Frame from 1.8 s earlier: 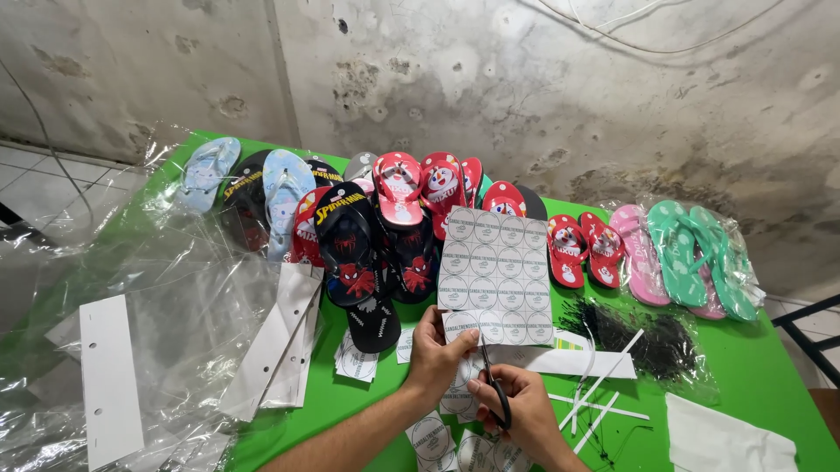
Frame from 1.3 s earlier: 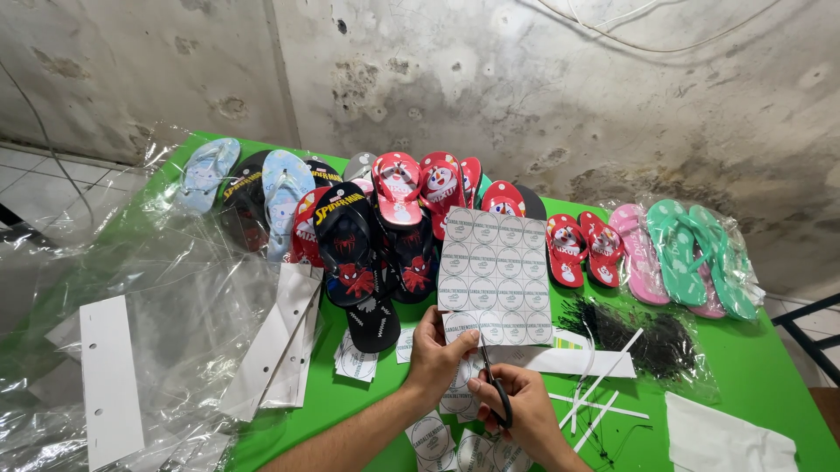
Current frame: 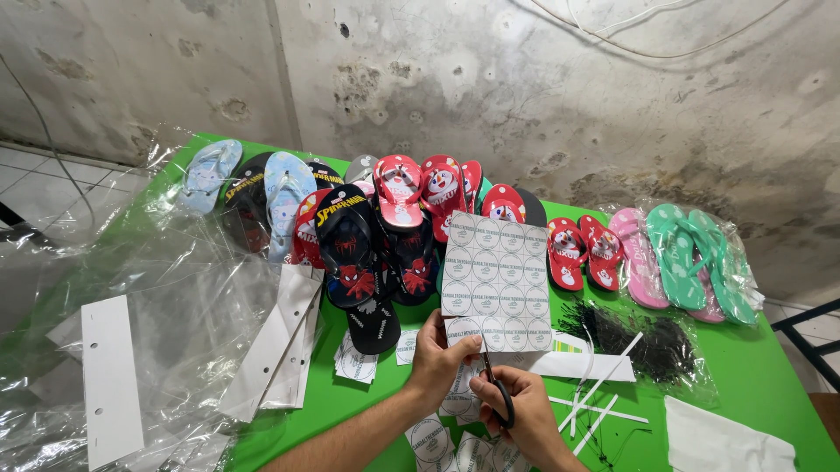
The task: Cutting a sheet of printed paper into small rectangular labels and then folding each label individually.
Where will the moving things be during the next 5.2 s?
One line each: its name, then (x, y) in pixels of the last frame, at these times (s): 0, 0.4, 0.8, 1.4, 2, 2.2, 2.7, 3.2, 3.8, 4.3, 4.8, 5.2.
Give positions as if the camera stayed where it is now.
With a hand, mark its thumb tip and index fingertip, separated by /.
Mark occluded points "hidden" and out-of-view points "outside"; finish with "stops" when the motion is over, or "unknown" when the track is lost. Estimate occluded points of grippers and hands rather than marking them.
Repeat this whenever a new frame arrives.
black scissors: (496, 387) (496, 386) (496, 386) (496, 385) (496, 386) (495, 386) (495, 386) (495, 385) (495, 384) (504, 379) (512, 374) (503, 380)
small printed label: hidden hidden hidden (465, 337) (467, 343) (466, 343) (467, 344) (469, 346) (468, 349) (464, 363) hidden hidden
right hand: (472, 379)/(476, 390) (473, 377)/(476, 391) (472, 376)/(477, 390) (475, 375)/(476, 387) (470, 379)/(474, 387) (470, 377)/(474, 387) (471, 376)/(474, 386) (473, 375)/(477, 387) (471, 376)/(479, 392) (480, 369)/(486, 376) (488, 363)/(493, 369) (477, 375)/(484, 378)

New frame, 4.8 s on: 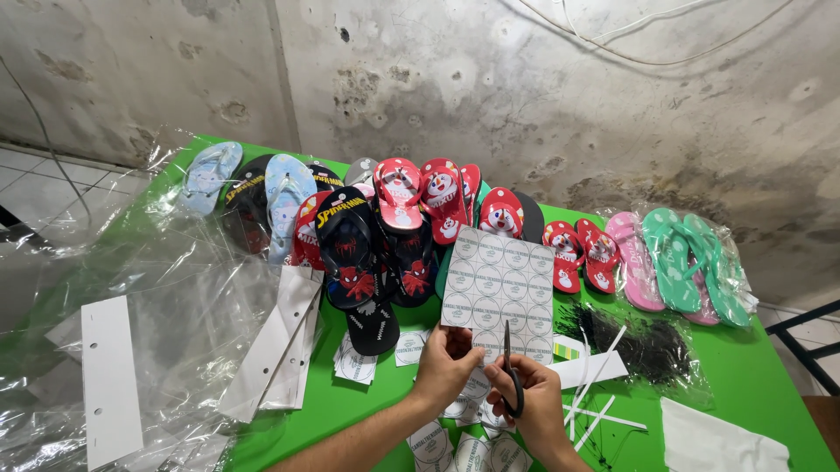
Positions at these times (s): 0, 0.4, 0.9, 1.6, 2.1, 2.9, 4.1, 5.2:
printed label sheet: (499, 292) (505, 298) (494, 310) (474, 274) (467, 266) stops
black scissors: (511, 376) (502, 382) (501, 387) (494, 387) stops
left hand: (481, 349)/(469, 336) (477, 340)/(472, 330) (479, 360)/(483, 370) (449, 322)/(442, 320) (449, 317)/(446, 316) (463, 328)/(472, 316) (475, 333)/(473, 313) (476, 336)/(475, 316)
right hand: (488, 365)/(492, 371) (476, 377)/(483, 380) (476, 385)/(483, 382) (468, 387)/(476, 386) (466, 383)/(475, 389) (468, 382)/(473, 387) stops

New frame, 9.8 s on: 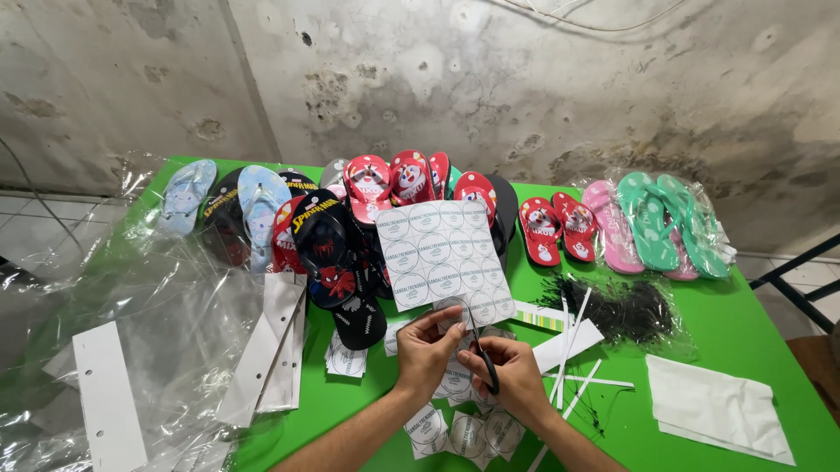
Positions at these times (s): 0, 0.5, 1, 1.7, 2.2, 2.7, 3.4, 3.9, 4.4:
black scissors: (482, 354) (482, 356) (479, 353) (480, 350) (483, 350) (483, 349) (484, 348) (488, 351) (528, 383)
small printed label: (449, 311) (451, 313) (449, 314) (451, 315) (454, 320) (455, 319) (455, 320) (454, 327) (438, 328)
left hand: (464, 326)/(462, 310) (464, 327)/(461, 310) (463, 328)/(461, 311) (466, 329)/(462, 313) (476, 328)/(470, 307) (471, 328)/(468, 309) (471, 328)/(468, 308) (456, 344)/(466, 327) (439, 333)/(450, 324)
right hand: (459, 355)/(467, 366) (459, 356)/(467, 366) (457, 353)/(467, 365) (460, 351)/(461, 354) (457, 348)/(463, 349) (458, 348)/(463, 348) (458, 346)/(462, 347) (467, 346)/(472, 351) (495, 386)/(509, 370)

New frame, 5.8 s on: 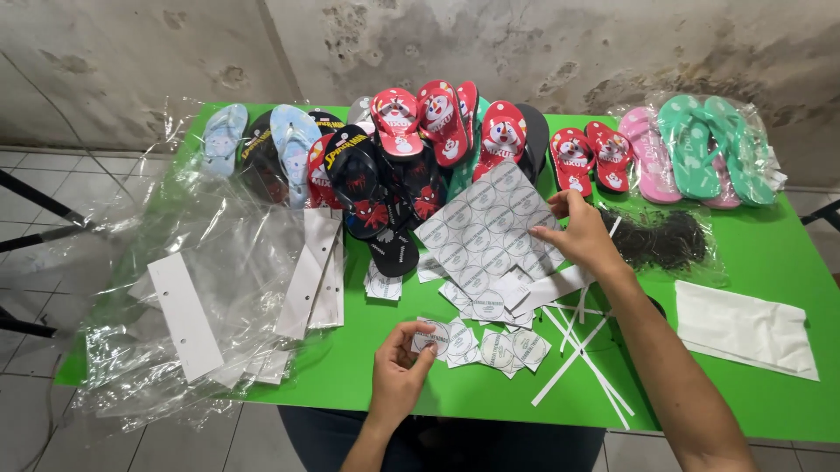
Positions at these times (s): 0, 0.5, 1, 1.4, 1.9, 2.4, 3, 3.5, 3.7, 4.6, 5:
printed label sheet: (490, 233) (594, 190) (623, 240) stops
small printed label: (430, 338) (416, 347) (420, 346) (423, 346) (429, 364) (430, 372) (435, 391) (439, 393) (435, 391) (426, 366) (423, 370)
small printed label: hidden hidden (509, 291) (509, 285) (456, 364) (450, 364) hidden hidden hidden hidden hidden
left hand: (435, 348)/(434, 334) (421, 347)/(417, 341) (423, 346)/(427, 340) (424, 348)/(432, 335) (431, 359)/(447, 347) (451, 373)/(458, 367) (448, 399)/(450, 411) (445, 404)/(450, 417) (445, 399)/(451, 402) (443, 374)/(450, 363) (442, 375)/(448, 365)
right hand: (531, 231)/(552, 205) (653, 204)/(669, 190) (561, 279)/(563, 256) (507, 304)/(516, 282) (465, 360)/(462, 364) (475, 340)/(464, 346) (444, 381)/(436, 379) (450, 375)/(438, 375) (449, 381)/(435, 379) (499, 374)/(503, 345) (500, 377)/(509, 339)

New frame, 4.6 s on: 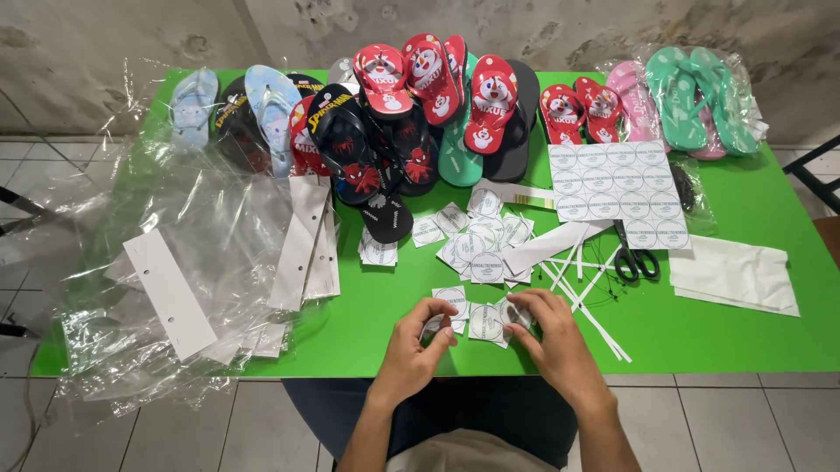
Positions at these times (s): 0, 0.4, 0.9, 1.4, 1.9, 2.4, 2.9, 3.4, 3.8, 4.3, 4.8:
small printed label: (433, 323) (431, 326) (420, 327) (418, 329) (417, 328) (410, 321) (397, 318) (397, 319) (398, 319) (398, 320) (403, 326)
small printed label: (517, 313) (517, 313) (519, 306) (430, 319) hidden hidden hidden hidden hidden hidden hidden
small printed label: (450, 303) (450, 303) (450, 303) (450, 303) (450, 303) (450, 303) (450, 303) (451, 306) (452, 303) (454, 304) (406, 315)
left hand: (451, 328)/(456, 318) (450, 330)/(455, 319) (421, 311)/(444, 306) (408, 300)/(441, 305) (403, 298)/(448, 303) (414, 308)/(432, 303) (399, 307)/(406, 296) (394, 303)/(405, 295) (396, 303)/(406, 296) (398, 304)/(406, 298) (388, 296)/(417, 294)
right hand: (505, 327)/(507, 299) (505, 331)/(512, 294) (507, 312)/(514, 303) (437, 333)/(444, 335) (420, 318)/(416, 309) (469, 306)/(461, 287) (451, 319)/(440, 290) (449, 318)/(441, 295) (448, 315)/(438, 286) (455, 295)/(447, 276) (406, 337)/(398, 330)

